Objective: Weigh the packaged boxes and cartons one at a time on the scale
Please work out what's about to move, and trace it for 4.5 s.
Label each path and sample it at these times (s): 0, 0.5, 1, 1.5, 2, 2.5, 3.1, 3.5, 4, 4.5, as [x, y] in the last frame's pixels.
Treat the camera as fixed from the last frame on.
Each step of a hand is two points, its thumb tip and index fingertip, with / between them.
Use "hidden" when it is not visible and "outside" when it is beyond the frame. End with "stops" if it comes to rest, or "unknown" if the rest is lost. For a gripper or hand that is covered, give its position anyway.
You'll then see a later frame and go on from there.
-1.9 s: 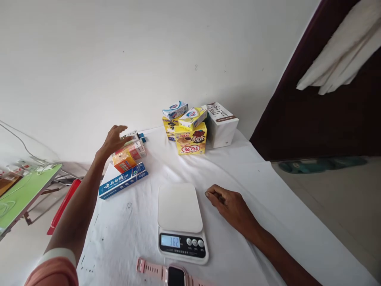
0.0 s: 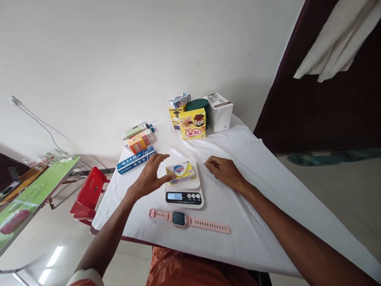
small yellow and white soap box: [180, 172] [181, 171] [138, 128] stops
large yellow snack box with red logo: [193, 125] [193, 125] [193, 125] [193, 125] [193, 125] [195, 124] [181, 159] [179, 163] [171, 157] [132, 146]
left hand: [174, 175]/[171, 156] [183, 181]/[180, 166] [140, 134]/[137, 129] [141, 132]/[141, 128] [164, 123]/[161, 113] [192, 123]/[190, 115] [181, 157]/[173, 146] [179, 161]/[172, 136] [165, 157]/[159, 146] [126, 151]/[122, 149]

